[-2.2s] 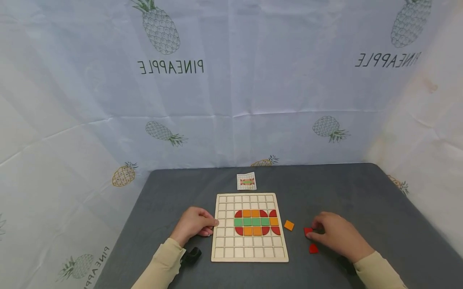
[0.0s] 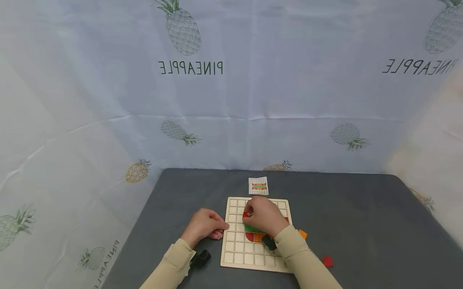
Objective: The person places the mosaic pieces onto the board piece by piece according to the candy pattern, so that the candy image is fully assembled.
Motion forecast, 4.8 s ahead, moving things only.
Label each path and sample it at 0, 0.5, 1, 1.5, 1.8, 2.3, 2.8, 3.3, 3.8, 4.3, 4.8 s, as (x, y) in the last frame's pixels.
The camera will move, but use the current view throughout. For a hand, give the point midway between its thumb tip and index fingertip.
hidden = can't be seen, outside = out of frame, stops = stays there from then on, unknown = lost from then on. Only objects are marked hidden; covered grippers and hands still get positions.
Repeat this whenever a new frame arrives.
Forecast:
orange square mosaic piece: (302, 234) (302, 234) (302, 234) (302, 234) (302, 234) (302, 234) (303, 232) (276, 219) (245, 221) (240, 225) (239, 226)
right hand: (245, 221) (239, 220) (240, 223) (263, 220) (294, 231) (306, 242) (305, 240) (278, 227) (248, 227) (244, 231) (243, 231)

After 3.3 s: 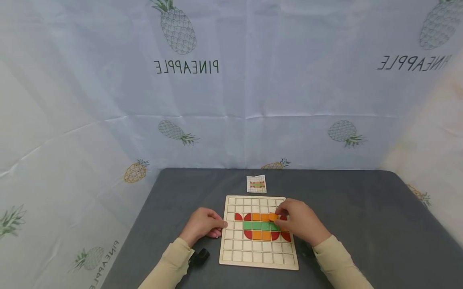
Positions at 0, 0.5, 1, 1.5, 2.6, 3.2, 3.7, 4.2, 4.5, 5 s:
orange square mosaic piece: (273, 217) (243, 220) (238, 223) stops
red quarter-circle mosaic piece: (325, 258) (325, 258) (325, 258) (325, 258) hidden (327, 255) (328, 252) (320, 247) (302, 233) (250, 227)
right hand: (276, 225) (246, 225) (242, 229) (241, 230) (313, 255) (326, 266) (336, 264) (319, 254) (300, 242) (249, 234)

